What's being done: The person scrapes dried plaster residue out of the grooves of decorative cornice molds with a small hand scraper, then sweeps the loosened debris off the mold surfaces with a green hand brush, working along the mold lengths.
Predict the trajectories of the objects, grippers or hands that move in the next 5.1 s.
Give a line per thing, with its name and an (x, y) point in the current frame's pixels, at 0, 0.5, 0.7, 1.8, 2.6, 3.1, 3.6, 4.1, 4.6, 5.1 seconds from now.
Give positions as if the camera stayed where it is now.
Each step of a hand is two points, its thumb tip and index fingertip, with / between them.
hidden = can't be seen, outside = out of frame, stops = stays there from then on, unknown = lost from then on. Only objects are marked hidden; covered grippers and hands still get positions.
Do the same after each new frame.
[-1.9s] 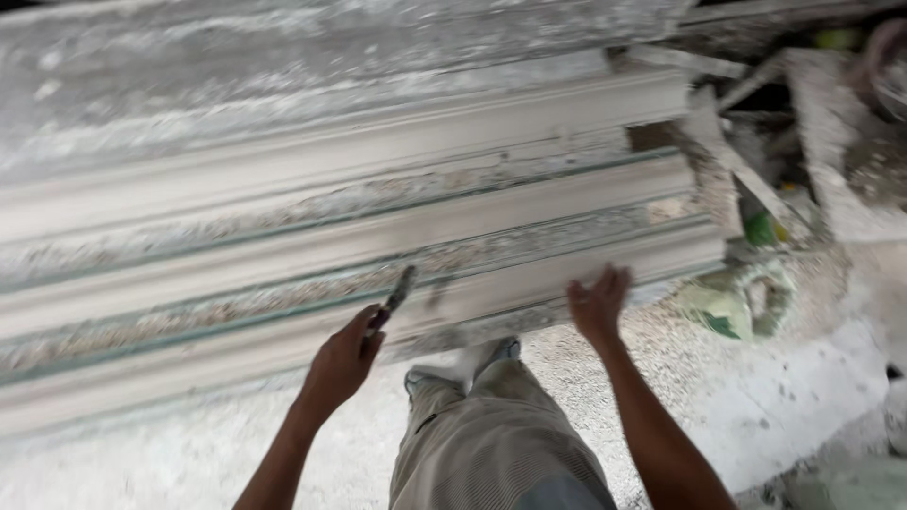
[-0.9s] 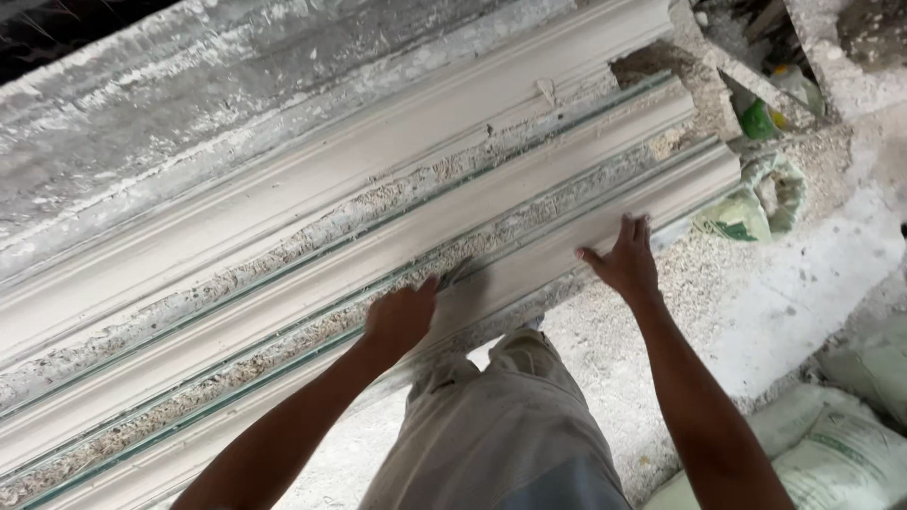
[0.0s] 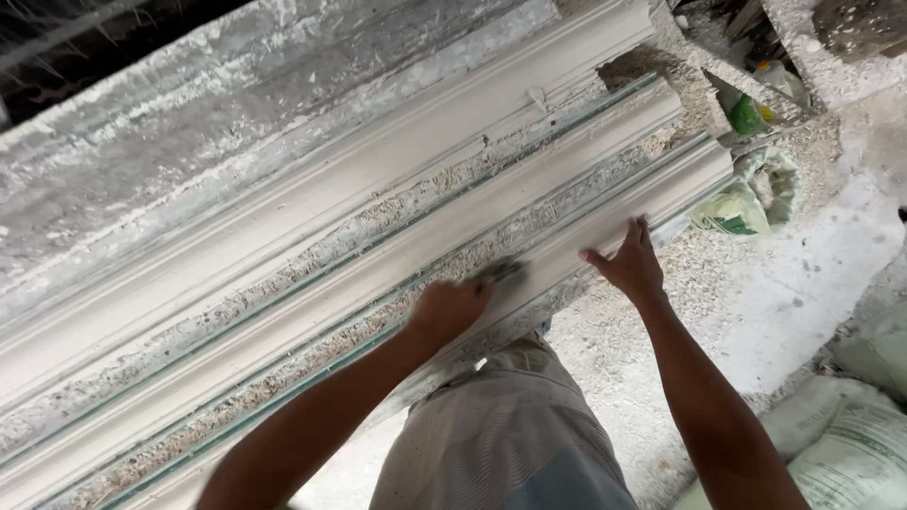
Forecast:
small hand scraper with purple handle: (490, 275) (536, 255) (496, 269) (535, 237) (568, 232) (583, 225) (525, 257) (529, 252) (571, 226) (610, 202)
left hand: (470, 302)/(485, 281) (518, 278)/(531, 255) (475, 298)/(483, 276) (523, 259)/(516, 240) (548, 255)/(564, 230) (557, 248)/(566, 229) (501, 279)/(522, 258) (510, 273)/(530, 250) (535, 253)/(550, 233) (584, 224)/(595, 206)
right hand: (580, 255)/(637, 216) (580, 259)/(633, 223) (579, 260)/(632, 224) (576, 262)/(628, 224) (573, 267)/(620, 235) (576, 270)/(617, 232) (687, 193)/(721, 183) (688, 180)/(722, 179) stops

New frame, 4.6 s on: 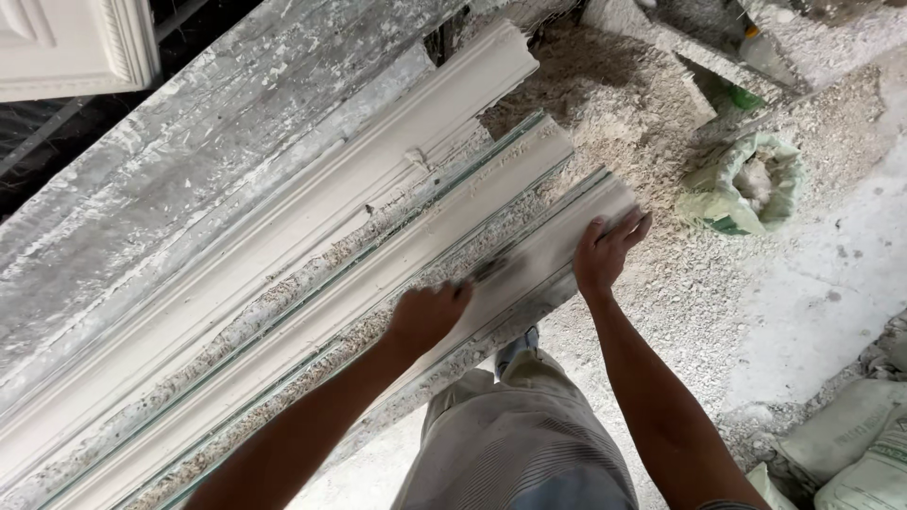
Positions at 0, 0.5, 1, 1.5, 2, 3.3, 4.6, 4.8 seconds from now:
small hand scraper with purple handle: (479, 275) (518, 245) (551, 224) (565, 215) (486, 260) (445, 293) (304, 496) outside
left hand: (442, 308)/(456, 286) (492, 272)/(503, 252) (546, 236)/(550, 223) (554, 235)/(556, 212) (478, 284)/(476, 267) (439, 313)/(429, 294) (310, 507)/(320, 504) outside
right hand: (602, 213)/(645, 203) (602, 216)/(643, 205) (599, 217)/(642, 207) (598, 218)/(640, 209) (604, 216)/(647, 208) (604, 220)/(646, 209) (336, 363)/(327, 347) (278, 503)/(285, 496)

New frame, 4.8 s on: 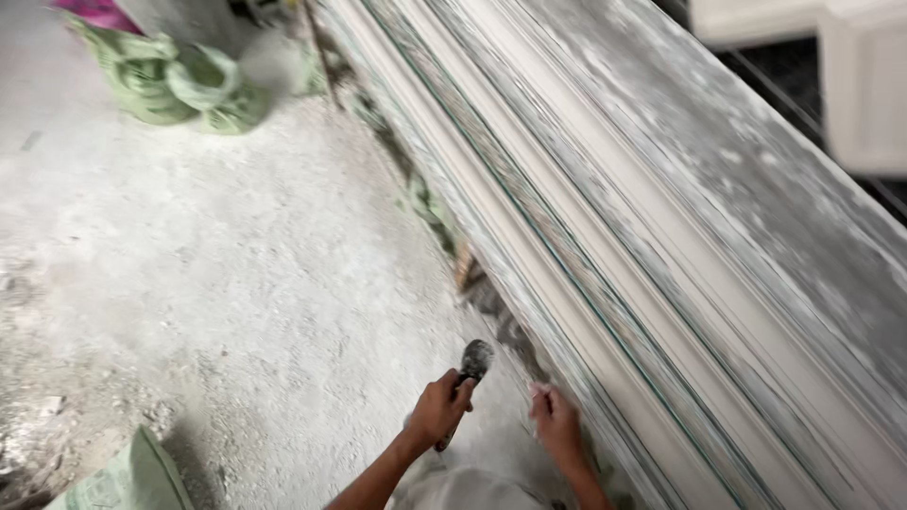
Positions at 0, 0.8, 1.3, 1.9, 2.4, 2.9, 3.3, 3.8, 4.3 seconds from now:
small hand scraper with purple handle: (468, 373) (357, 208) (370, 102) (364, 92) (360, 82) (343, 69) (332, 50) (319, 35) (342, 56)
left hand: (471, 379)/(463, 390) (358, 203)/(367, 222) (351, 95)/(350, 97) (354, 93)/(360, 83) (355, 93)/(359, 84) (350, 98)/(349, 85) (336, 89)/(335, 71) (310, 54)/(312, 42) (318, 50)/(326, 58)
right hand: (537, 394)/(533, 393) (370, 231)/(364, 202) (368, 114)/(377, 105) (355, 92)/(368, 94) (351, 77)/(363, 83) (338, 69)/(349, 75) (324, 55)/(332, 56) (313, 42)/(329, 47) (349, 154)/(365, 154)

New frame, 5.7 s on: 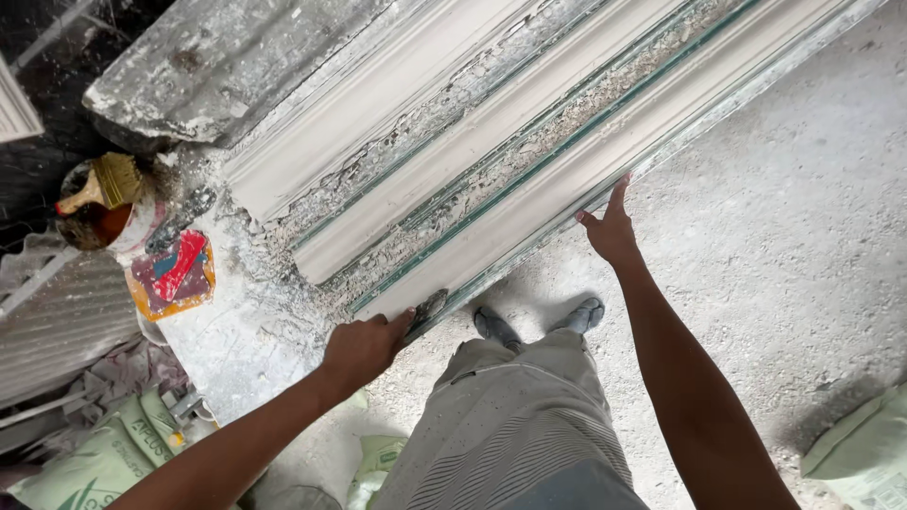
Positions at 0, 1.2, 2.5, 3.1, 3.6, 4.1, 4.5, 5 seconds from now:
small hand scraper with purple handle: (419, 317) (498, 250) (575, 193) (602, 182) (614, 173) (660, 140) (633, 167) (720, 99)
left hand: (411, 336)/(418, 306) (493, 264)/(495, 245) (571, 202)/(572, 186) (582, 202)/(591, 184) (606, 182)/(616, 163) (639, 157)/(658, 134) (596, 197)/(610, 171) (692, 120)/(689, 114)
right hand: (574, 208)/(631, 167) (562, 226)/(623, 185) (668, 150)/(728, 114) (674, 153)/(728, 114) (670, 151)/(723, 114) (694, 130)/(743, 95) (748, 117)/(742, 111) (836, 15)/outside

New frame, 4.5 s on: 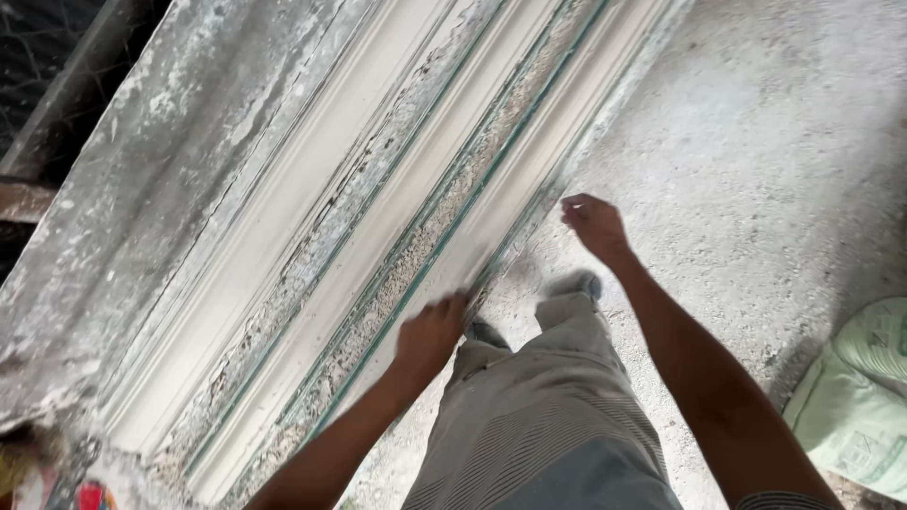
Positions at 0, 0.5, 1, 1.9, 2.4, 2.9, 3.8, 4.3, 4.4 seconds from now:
small hand scraper with purple handle: (476, 286) (534, 199) (547, 172) (542, 173) (536, 186) (565, 130) (579, 141) (586, 135) (588, 134)
left hand: (453, 324)/(456, 297) (515, 226)/(513, 218) (531, 202)/(529, 187) (535, 200)/(538, 177) (529, 210)/(529, 188) (550, 155)/(548, 143) (567, 170)/(567, 144) (563, 180)/(573, 142) (574, 167)/(580, 136)
right hand: (562, 208)/(559, 199) (600, 104)/(626, 62) (585, 106)/(613, 60) (597, 98)/(629, 52) (594, 110)/(625, 64) (638, 94)/(629, 92) (655, 22)/outside (660, 7)/outside (659, 7)/outside

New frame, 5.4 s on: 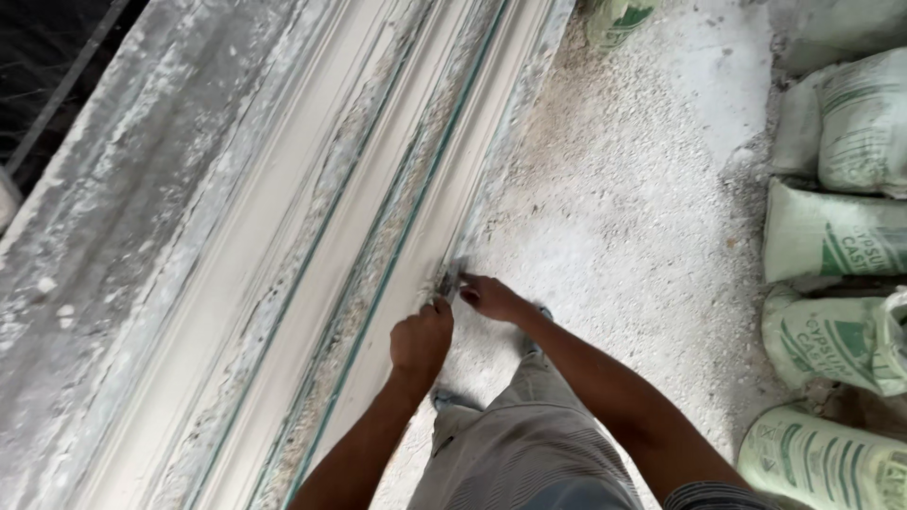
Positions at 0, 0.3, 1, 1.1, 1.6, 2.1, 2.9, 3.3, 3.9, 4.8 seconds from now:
small hand scraper with purple handle: (445, 289) (437, 282) (448, 270) (441, 282) (418, 329) (412, 328) (461, 240) (426, 322) (462, 258) (454, 272)
left hand: (429, 329)/(430, 310) (421, 321)/(419, 296) (436, 303)/(437, 280) (435, 315)/(433, 290) (414, 348)/(408, 343) (412, 343)/(407, 333) (458, 260)/(449, 242) (407, 365)/(414, 329) (449, 295)/(448, 274) (454, 291)/(448, 278)
right hand: (454, 293)/(450, 268) (472, 261)/(462, 240) (454, 249)/(472, 195) (454, 250)/(474, 196) (455, 247)/(476, 193) (453, 254)/(478, 204) (459, 261)/(475, 214) (460, 259)/(483, 208) (464, 256)/(480, 201) (497, 231)/(500, 205)

